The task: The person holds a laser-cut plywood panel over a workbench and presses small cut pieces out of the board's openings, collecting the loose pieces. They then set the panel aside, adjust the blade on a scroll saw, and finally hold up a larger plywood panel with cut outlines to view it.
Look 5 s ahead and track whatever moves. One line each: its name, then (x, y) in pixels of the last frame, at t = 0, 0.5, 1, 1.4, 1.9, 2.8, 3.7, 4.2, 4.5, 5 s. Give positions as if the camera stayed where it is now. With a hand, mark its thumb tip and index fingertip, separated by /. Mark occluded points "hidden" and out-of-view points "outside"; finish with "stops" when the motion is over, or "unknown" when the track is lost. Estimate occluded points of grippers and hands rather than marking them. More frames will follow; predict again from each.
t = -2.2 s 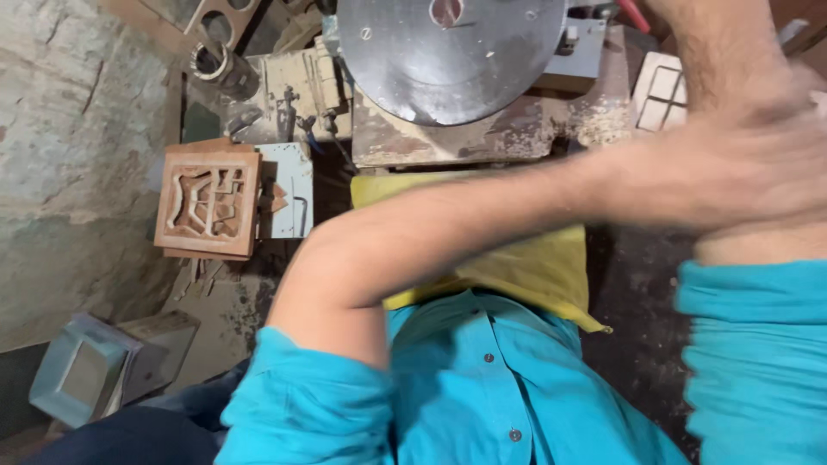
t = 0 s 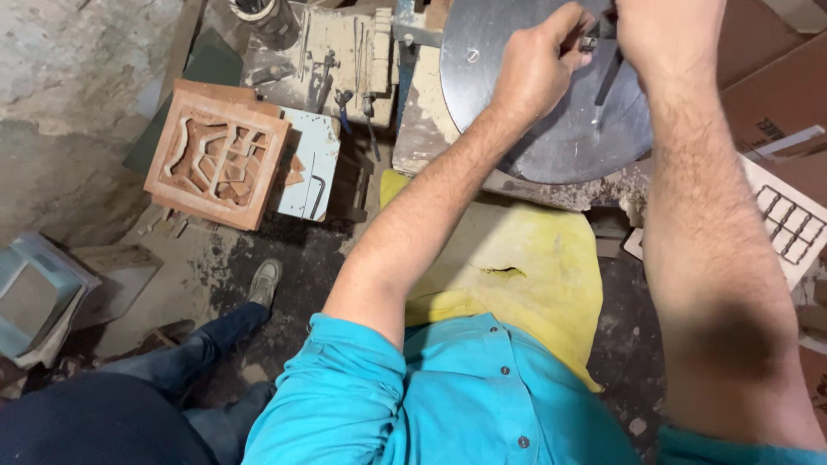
laser-cut plywood panel: (786, 222) (786, 222) (786, 222) (786, 222) outside outside outside outside outside outside
left hand: (590, 56)/(579, 25) (563, 93)/(560, 54) (511, 160)/(507, 145) (480, 252)/(478, 243) (469, 269)/(470, 256) (569, 283)/(566, 271) (565, 280)/(582, 293) (466, 278)/(476, 228) (392, 258)/(387, 203) (366, 255)/(362, 203)

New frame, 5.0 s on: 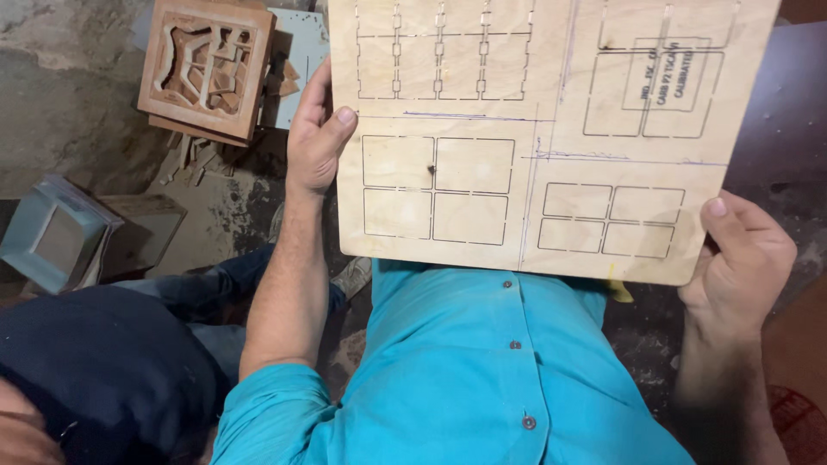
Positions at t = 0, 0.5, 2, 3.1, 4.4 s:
left hand: (350, 113)/(343, 55) (354, 96)/(346, 38) (363, 166)/(359, 154) (357, 161)/(361, 160) (349, 154)/(363, 152)
right hand: (718, 206)/(701, 197) (698, 193)/(683, 194) (717, 179)/(695, 176) (721, 204)/(695, 201) (802, 226)/(760, 174)

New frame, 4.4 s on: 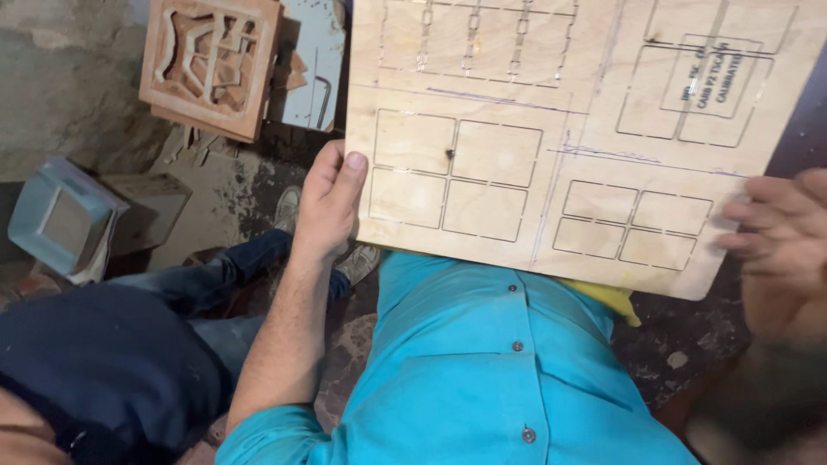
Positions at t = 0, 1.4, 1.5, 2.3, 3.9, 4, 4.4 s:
left hand: (354, 156)/(369, 154) outside outside outside (574, 192)/(612, 182) (565, 189)/(603, 179) (357, 144)/(394, 135)
right hand: outside/(791, 191) (747, 174)/(739, 156) (753, 173)/(739, 158) (778, 176)/(745, 164) unknown

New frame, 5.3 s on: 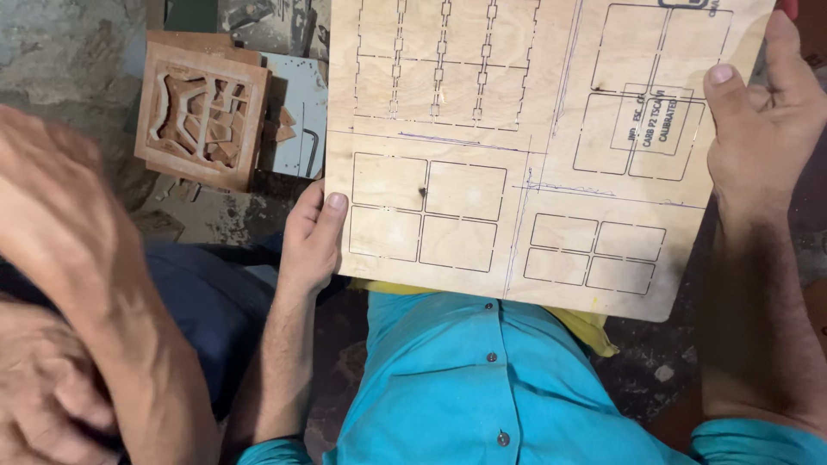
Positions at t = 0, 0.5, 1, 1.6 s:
right hand: (719, 70)/(759, 11) (723, 85)/(765, 29) (728, 86)/(761, 35) (728, 85)/(765, 26)

